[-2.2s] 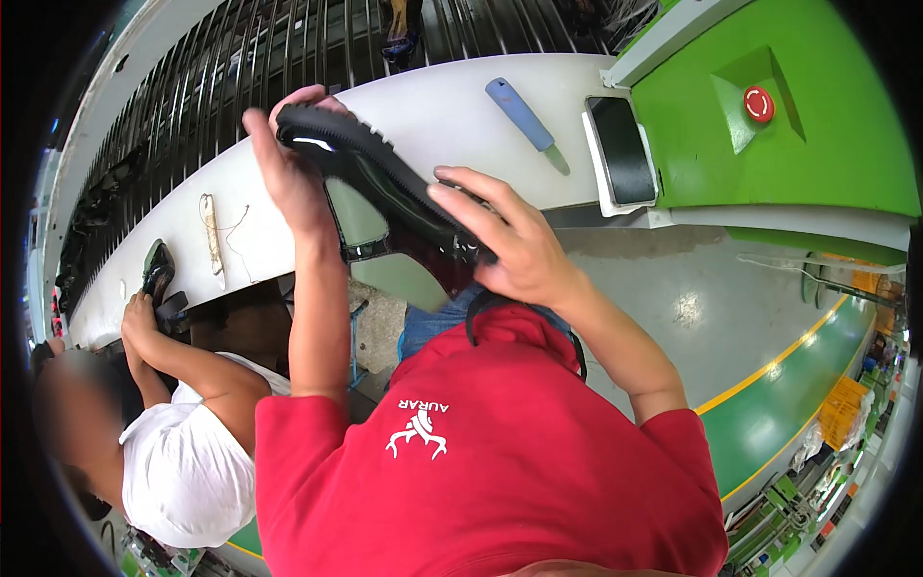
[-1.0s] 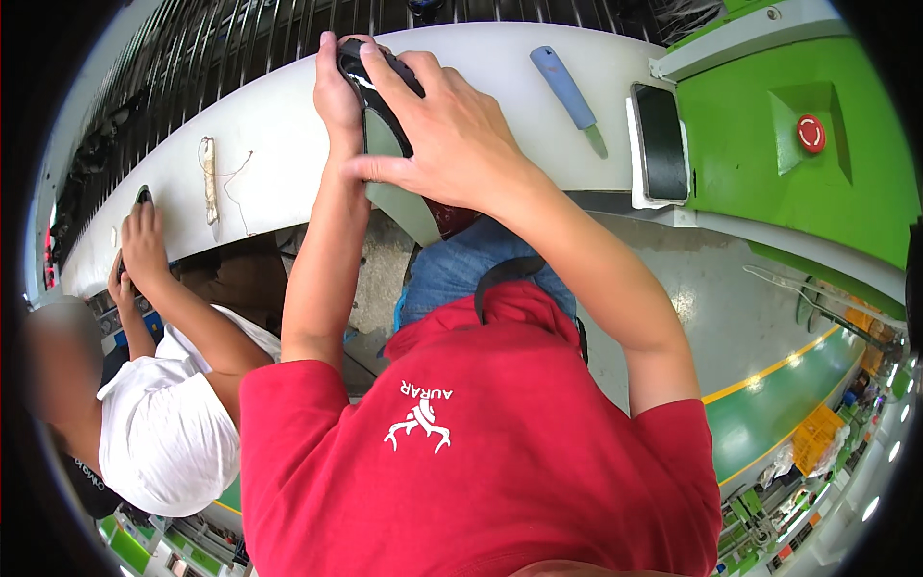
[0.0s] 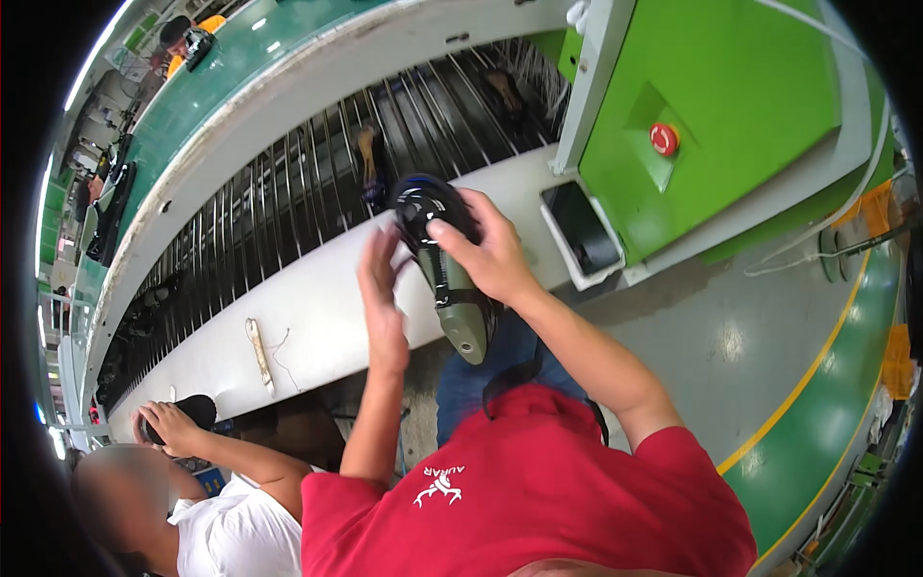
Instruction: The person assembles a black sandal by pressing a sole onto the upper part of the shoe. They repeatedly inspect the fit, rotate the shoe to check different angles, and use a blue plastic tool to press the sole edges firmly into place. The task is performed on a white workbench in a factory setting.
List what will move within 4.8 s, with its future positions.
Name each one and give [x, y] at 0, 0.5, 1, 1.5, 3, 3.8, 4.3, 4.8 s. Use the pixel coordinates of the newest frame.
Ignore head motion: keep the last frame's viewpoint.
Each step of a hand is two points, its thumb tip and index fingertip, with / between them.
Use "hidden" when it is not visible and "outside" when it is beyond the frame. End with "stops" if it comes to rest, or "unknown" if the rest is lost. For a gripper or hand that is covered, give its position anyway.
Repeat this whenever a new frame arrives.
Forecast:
black sandal with sole on green last: [444, 263] [381, 273] [124, 120] [207, 77] [207, 77] hidden hidden hidden
black rubber sole: hidden outside outside outside outside [260, 63] [407, 209] [446, 316]
left hand: [406, 294]/[375, 230] [465, 321]/[410, 279] [150, 92]/[118, 106] [176, 62]/[163, 66] outside [140, 107]/[119, 127] [371, 188]/[363, 167] [408, 316]/[408, 293]
right hand: [435, 229]/[445, 198] [396, 282]/[399, 199] [433, 302]/[426, 278] [430, 306]/[421, 284] [434, 299]/[431, 287] [447, 270]/[443, 260] [420, 183]/[416, 172] [460, 302]/[460, 308]

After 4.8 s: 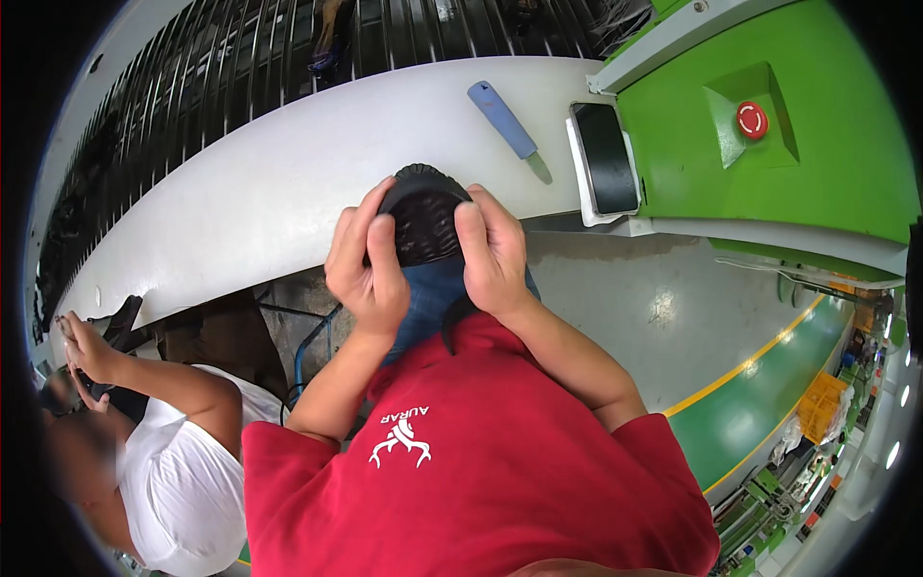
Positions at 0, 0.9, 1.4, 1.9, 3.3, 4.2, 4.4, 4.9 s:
black rubber sole: [425, 219] [420, 148] [404, 132] [413, 127] [403, 95] [397, 37] stops
glossy black sandal upper on green last: [525, 14] [525, 14] outside outside [515, 130] [433, 160] stops
left hand: [378, 213]/[381, 180] [369, 55]/[391, 56] [371, 47]/[380, 56] [381, 48]/[385, 59] [297, 15]/outside [408, 96]/[381, 5] [435, 107]/[381, 2] [430, 105]/[389, 10]
right hand: [453, 207]/[446, 212] [451, 53]/[425, 60] [481, 7]/outside [500, 13]/outside [483, 212]/[556, 140] [438, 267]/[488, 167] stops

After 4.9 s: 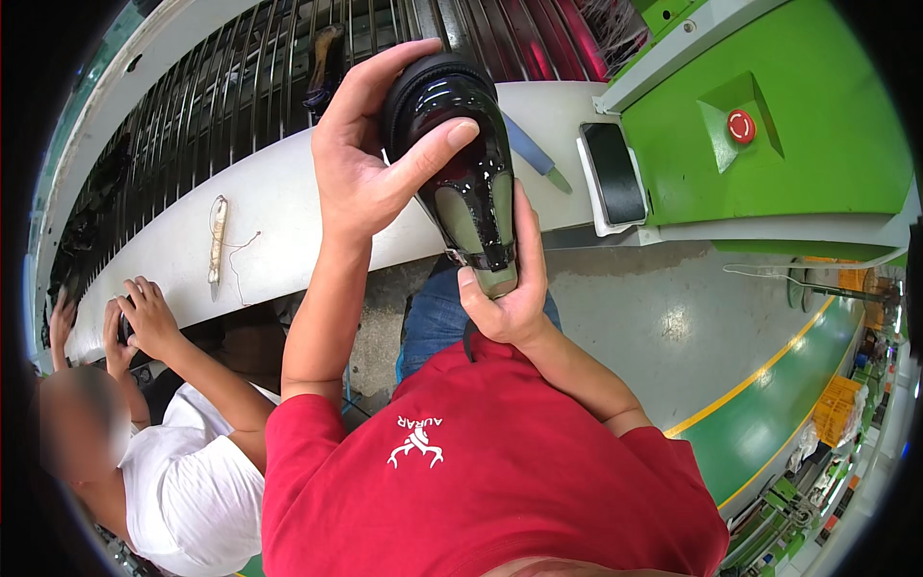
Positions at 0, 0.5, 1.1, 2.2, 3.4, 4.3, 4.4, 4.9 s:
black rubber sole: [433, 66] [431, 69] [429, 70] [449, 105] [478, 134] [417, 178] [422, 186] [428, 184]
glossy black sandal upper on green last: [461, 180] [459, 179] [460, 180] [474, 206] [534, 172] [418, 255] [417, 258] [442, 271]
left hand: [466, 129]/[426, 44] [466, 129]/[427, 49] [466, 127]/[425, 55] [480, 172]/[454, 82] [475, 170]/[464, 131] [283, 191]/[374, 157] [287, 194]/[379, 163] [311, 194]/[406, 167]
right hand: [469, 276]/[514, 183] [467, 277]/[512, 181] [469, 276]/[514, 182] [475, 284]/[522, 194] [538, 257]/[536, 185] [452, 294]/[464, 232] [466, 271]/[480, 229] [428, 253]/[437, 180]

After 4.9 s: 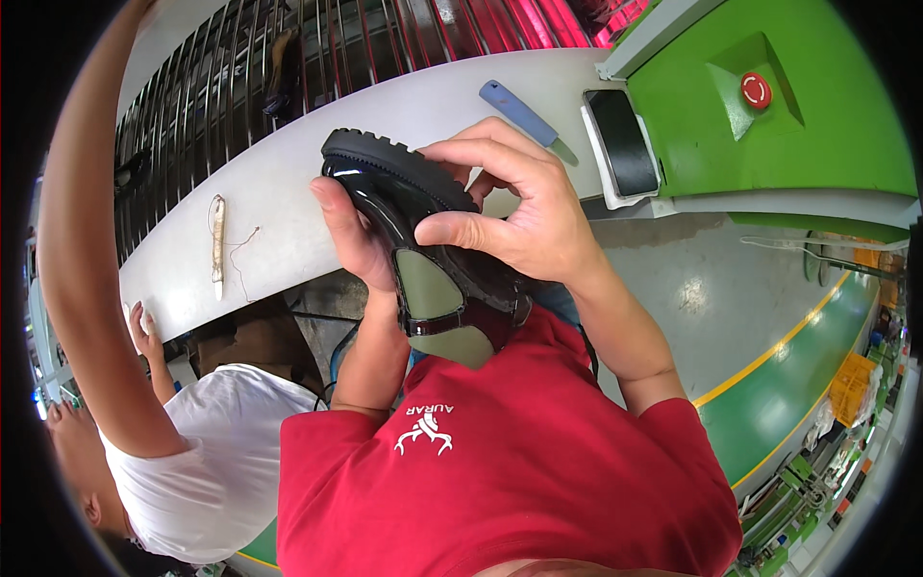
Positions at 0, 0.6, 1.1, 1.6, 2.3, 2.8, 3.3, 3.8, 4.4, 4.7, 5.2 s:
black rubber sole: [415, 166] [417, 171] [411, 157] [416, 119] [400, 91] [524, 133] [534, 136] [534, 141] [543, 121] [540, 119] [419, 176]
glossy black sandal upper on green last: [433, 260] [436, 264] [444, 266] [412, 197] [470, 180] [438, 101] [449, 116] [464, 131] [489, 139] [495, 147] [341, 152]
left hand: [295, 189]/[392, 150] [303, 180]/[396, 173] [362, 188]/[416, 155] [300, 141]/[337, 112] [380, 125]/[371, 89] [494, 142]/[428, 26] [494, 177]/[468, 63] [488, 199]/[459, 80] [511, 205]/[476, 88] [511, 212]/[475, 97] [300, 93]/[359, 75]
right hand: [419, 239]/[424, 161] [453, 194]/[448, 170] [449, 184]/[436, 146] [449, 280]/[484, 213] [520, 264]/[549, 175] [490, 61]/outside [575, 76]/[503, 47] [580, 84]/[508, 59] [585, 104]/[515, 70] [577, 112]/[514, 75] [443, 237]/[461, 99]

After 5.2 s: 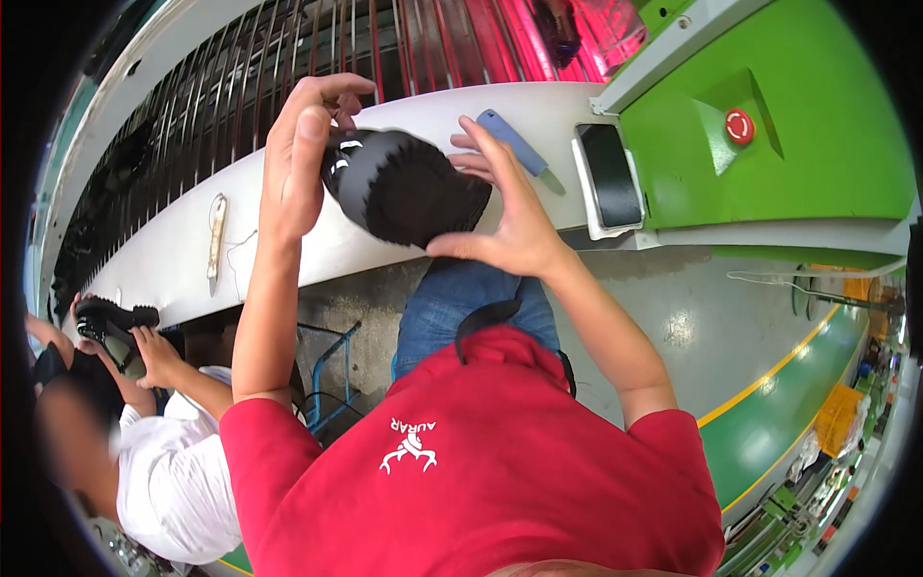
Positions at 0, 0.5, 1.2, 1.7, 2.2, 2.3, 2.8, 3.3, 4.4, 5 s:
black rubber sole: [415, 195] [398, 231] [392, 243] [440, 250] [458, 253] [461, 257] [405, 200] [438, 197] [433, 211] [439, 202]
glossy black sandal upper on green last: [346, 166] [392, 194] [384, 204] [424, 210] [436, 218] [446, 222] [429, 159] [450, 163] [447, 173] [457, 170]
left hand: [315, 107]/[369, 96] [393, 256]/[365, 172] [397, 264]/[369, 191] [419, 243]/[429, 158] [429, 251]/[444, 183] [430, 255]/[438, 186] [398, 213]/[326, 103] [415, 206]/[389, 148] [415, 216]/[384, 158] [414, 203]/[386, 150]
right hand: [433, 255]/[460, 126] [446, 234]/[429, 206] [428, 238]/[424, 184] [432, 258]/[446, 190] [449, 270]/[462, 203] [453, 280]/[483, 188] [458, 232]/[488, 119] [464, 211]/[511, 111] [451, 233]/[489, 145] [451, 245]/[507, 132]

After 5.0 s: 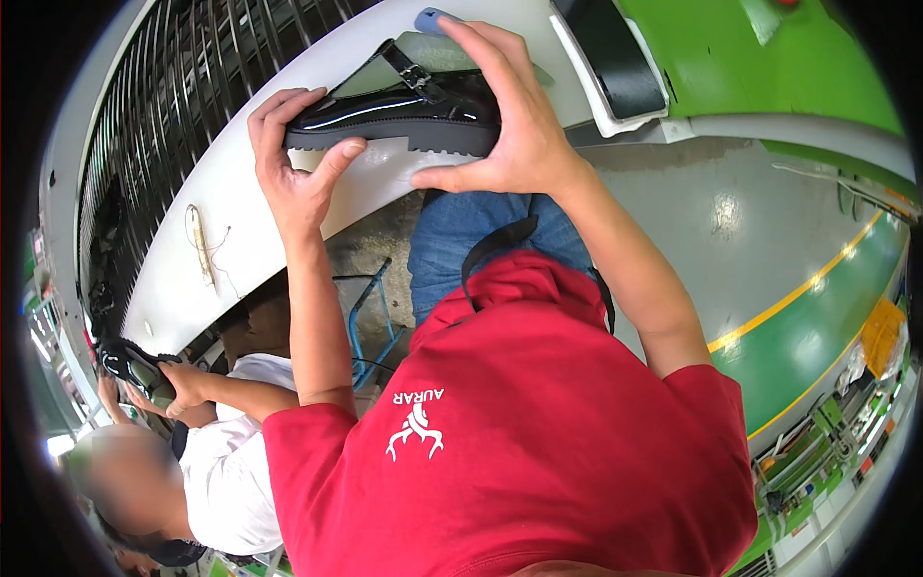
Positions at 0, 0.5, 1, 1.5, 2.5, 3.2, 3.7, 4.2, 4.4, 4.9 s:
black rubber sole: [392, 134] [390, 134] [392, 139] [403, 160] [432, 166] [435, 168] [437, 166] [443, 165] [446, 161] [428, 165]
glossy black sandal upper on green last: [404, 89] [408, 93] [402, 98] [412, 108] [419, 121] [424, 132] [425, 131] [434, 126] [437, 122] [295, 141]
blue-handled blade tool: [433, 20] [433, 20] [433, 20] [433, 20] [474, 112] [469, 133] [470, 135] [475, 127] [473, 126] [490, 186]
left hand: [368, 143]/[319, 96] [360, 137]/[317, 92] [366, 145]/[318, 97] [419, 196]/[398, 57] [467, 179]/[426, 51] [463, 180]/[437, 81] [467, 180]/[441, 64] [478, 175]/[445, 70] [493, 174]/[452, 51] [482, 172]/[437, 55]
right hand: [421, 182]/[446, 26] [415, 164]/[444, 32] [419, 171]/[441, 42] [422, 141]/[436, 36] outside outside/[506, 23] outside/[477, 49] outside/[536, 28] outside/[530, 34] outside/[504, 75]

